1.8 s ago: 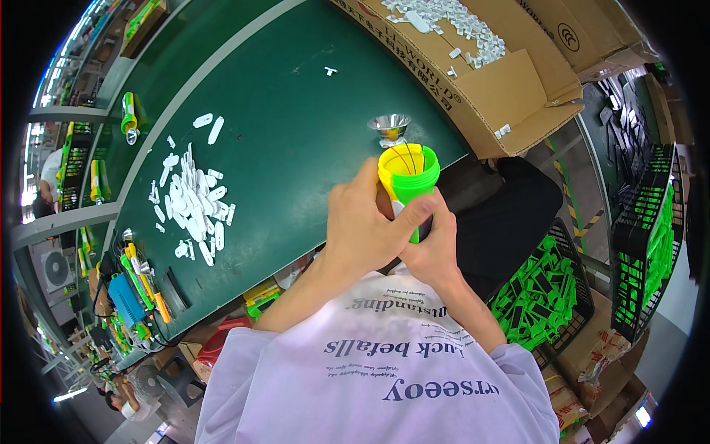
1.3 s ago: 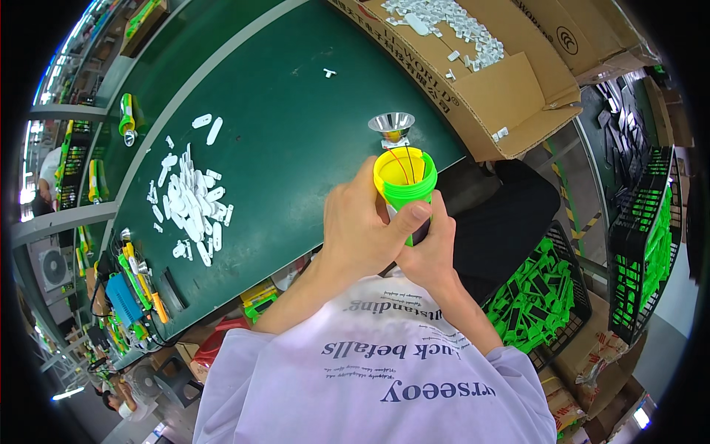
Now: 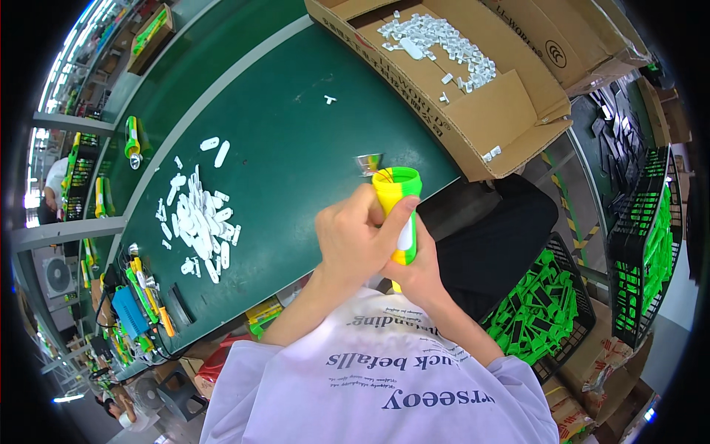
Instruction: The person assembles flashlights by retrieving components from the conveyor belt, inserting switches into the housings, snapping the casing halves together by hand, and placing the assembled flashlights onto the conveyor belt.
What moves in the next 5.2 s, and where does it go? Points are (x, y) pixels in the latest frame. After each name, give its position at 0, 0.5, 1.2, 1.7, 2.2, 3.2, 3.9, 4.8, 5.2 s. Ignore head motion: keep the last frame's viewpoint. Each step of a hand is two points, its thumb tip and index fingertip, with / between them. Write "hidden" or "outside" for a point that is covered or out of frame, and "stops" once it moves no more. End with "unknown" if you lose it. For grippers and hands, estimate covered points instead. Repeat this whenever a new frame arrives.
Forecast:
green and yellow flashlight: (398, 211) (423, 235) (442, 227) (435, 229) (432, 231) (430, 234) (425, 221) (434, 221) (437, 220)
small white switch: (330, 99) (338, 97) (376, 177) (425, 226) (426, 230) (418, 222) (414, 221) (420, 226) (419, 234)
left hand: (400, 200)/(374, 218) (325, 97)/(332, 90) (371, 176)/(377, 167) (408, 225)/(413, 219) (404, 224)/(417, 218) (402, 219)/(410, 171) (404, 222)/(408, 175) (414, 229)/(415, 183) (419, 238)/(404, 201)
right hand: (370, 256)/(390, 223) (410, 277)/(392, 254) (426, 267)/(403, 243) (415, 273)/(398, 247) (414, 275)/(396, 253) (408, 252)/(399, 230) (411, 230)/(420, 196) (413, 235)/(426, 197) (410, 247)/(427, 203)

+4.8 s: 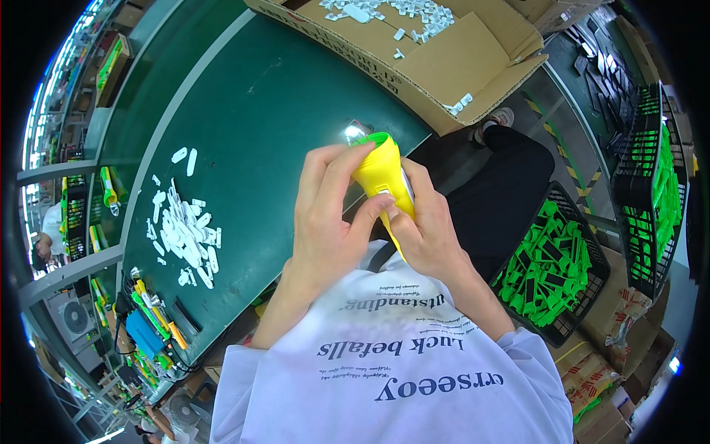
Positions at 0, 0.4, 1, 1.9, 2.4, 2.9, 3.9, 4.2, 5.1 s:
green and yellow flashlight: (387, 186) (384, 185) (387, 185) (380, 186) (355, 205) (237, 114) (131, 105) stops
green and yellow flashlight: hidden hidden hidden hidden hidden hidden outside outside (326, 200)
left hand: (384, 199)/(370, 149) (389, 207)/(361, 171) (377, 205)/(366, 175) (374, 205)/(359, 182) (335, 222)/(274, 168) (246, 142)/(224, 158) outside outside (270, 222)/(278, 154)
right hand: (385, 206)/(394, 162) (384, 219)/(394, 168) (387, 219)/(397, 170) (385, 221)/(392, 173) (385, 220)/(366, 185) (359, 177)/(341, 145) (368, 191)/(362, 177) (376, 177)/(368, 165) (348, 139)/(298, 189)

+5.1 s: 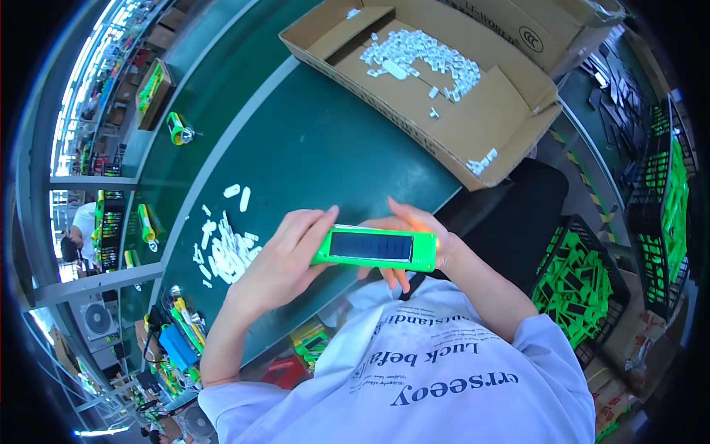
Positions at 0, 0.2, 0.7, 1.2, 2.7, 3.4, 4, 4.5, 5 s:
green and yellow flashlight: (375, 248) (387, 262) (372, 232) (377, 226) (382, 224) (411, 223) (411, 224) (410, 229) (411, 231)
white oval plastic cover: hidden hidden hidden hidden hidden hidden hidden (308, 242) (337, 245)
left hand: (325, 263)/(337, 209) (337, 259)/(366, 220) (374, 242)/(332, 202) (382, 244)/(354, 202) (382, 234)/(369, 222) (299, 238)/(296, 235) (250, 261)/(243, 258) (306, 242)/(296, 230) (304, 252)/(302, 233)
right hand: (394, 196)/(349, 236) (399, 231)/(364, 243) (389, 220)/(366, 203) (397, 221)/(377, 197) (397, 247)/(387, 200) (387, 262)/(388, 228) (388, 260)/(391, 229) (389, 264)/(389, 232) (394, 267)/(393, 230)

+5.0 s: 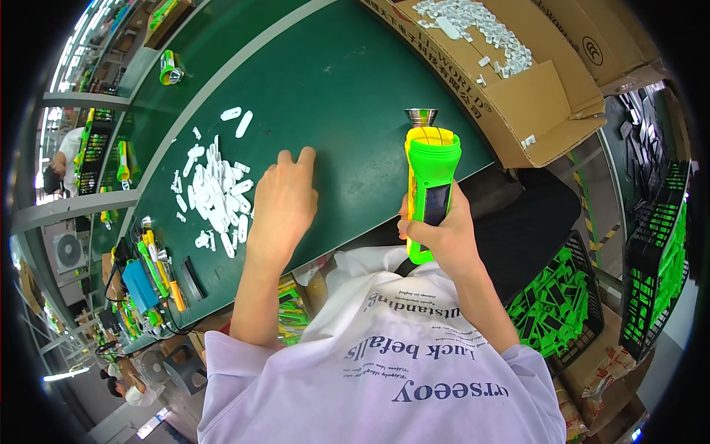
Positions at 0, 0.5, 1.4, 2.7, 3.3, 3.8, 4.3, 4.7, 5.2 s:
green and yellow flashlight: (429, 191) (428, 197) (438, 180) (428, 204) (424, 193) (449, 180) (451, 181) (444, 187) (439, 194)
white oval plastic cover: (340, 190) (384, 201) (378, 214) hidden hidden (372, 209) (375, 214) (370, 219) (362, 202)
left hand: (300, 192)/(302, 169) (365, 191)/(367, 175) (367, 208)/(360, 200) (411, 220)/(426, 203) (389, 202)/(382, 194) (424, 254)/(403, 236) (365, 218)/(368, 213) (365, 224)/(362, 209) (355, 215)/(367, 192)
right hand: (405, 226)/(412, 184) (404, 237)/(406, 185) (426, 218)/(411, 163) (426, 245)/(407, 196) (401, 225)/(401, 187) (413, 212)/(421, 162) (417, 217)/(427, 164) (413, 226)/(420, 174) (408, 238)/(418, 188)

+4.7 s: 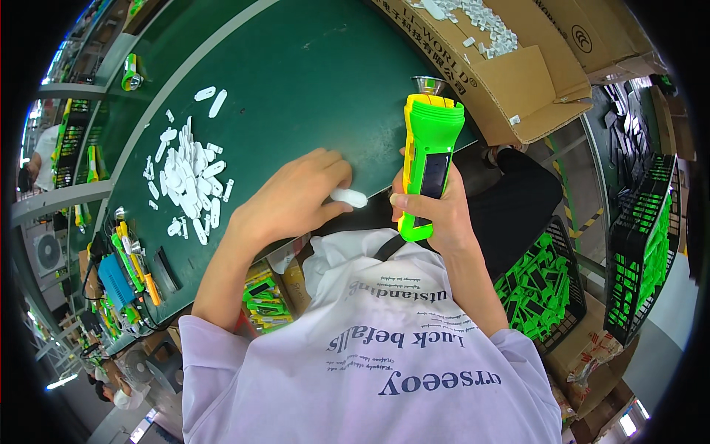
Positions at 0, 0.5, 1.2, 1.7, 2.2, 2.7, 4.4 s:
green and yellow flashlight: (427, 164) (422, 172) (423, 174) (429, 170) (411, 167) (392, 169) (404, 175)
white oval plastic cover: (348, 198) (340, 180) (398, 179) (412, 163) (392, 171) hidden hidden
left hand: (344, 204)/(340, 188) (332, 194)/(346, 170) (397, 191)/(395, 163) (407, 179)/(407, 152) (417, 177)/(400, 158) (397, 162)/(382, 131) (221, 162)/(219, 157)
right hand: (395, 203)/(401, 151) (389, 217)/(399, 166) (394, 223)/(394, 170) (399, 212)/(404, 161) (385, 202)/(397, 158) (375, 211)/(400, 189) (397, 222)/(385, 204)

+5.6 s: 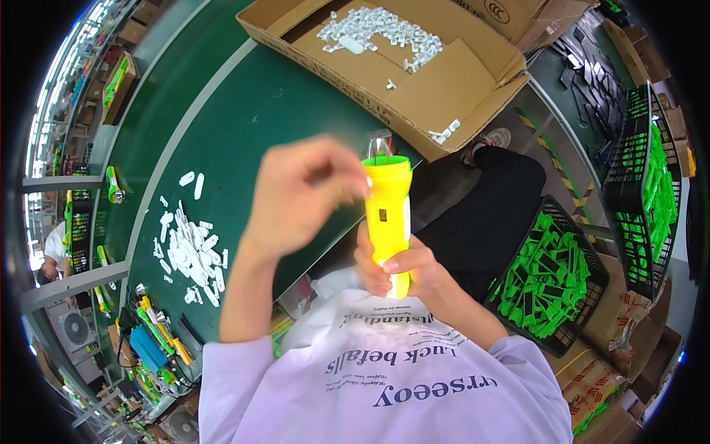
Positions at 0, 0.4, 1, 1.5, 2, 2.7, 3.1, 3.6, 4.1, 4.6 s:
green and yellow flashlight: (389, 222) (385, 221) (385, 226) (375, 219) (371, 212) (372, 210) (370, 212) (365, 215) (347, 208) (261, 169)
white oval plastic cover: (406, 218) (405, 219) (402, 218) (390, 210) (386, 210) (388, 213) (385, 214) (381, 217) (362, 209) hidden
small white switch: (368, 182) (375, 225) (373, 222) (367, 212) (364, 213) (364, 216) (362, 219) hidden hidden hidden
left hand: (357, 177)/(353, 174) (361, 226)/(363, 220) (367, 213)/(367, 163) (360, 214)/(361, 164) (359, 219)/(354, 169) (364, 220)/(356, 181) (367, 226)/(355, 186) (360, 227)/(344, 189) (342, 224)/(318, 189) (262, 200)/(241, 195)
right hand: (386, 272)/(369, 253) (384, 271)/(366, 251) (384, 273)/(365, 250) (366, 230)/(371, 197) (368, 227)/(375, 194) (370, 234)/(378, 197) (381, 249)/(378, 196) (380, 255)/(377, 197) (365, 243)/(360, 192) (334, 203)/(311, 182)

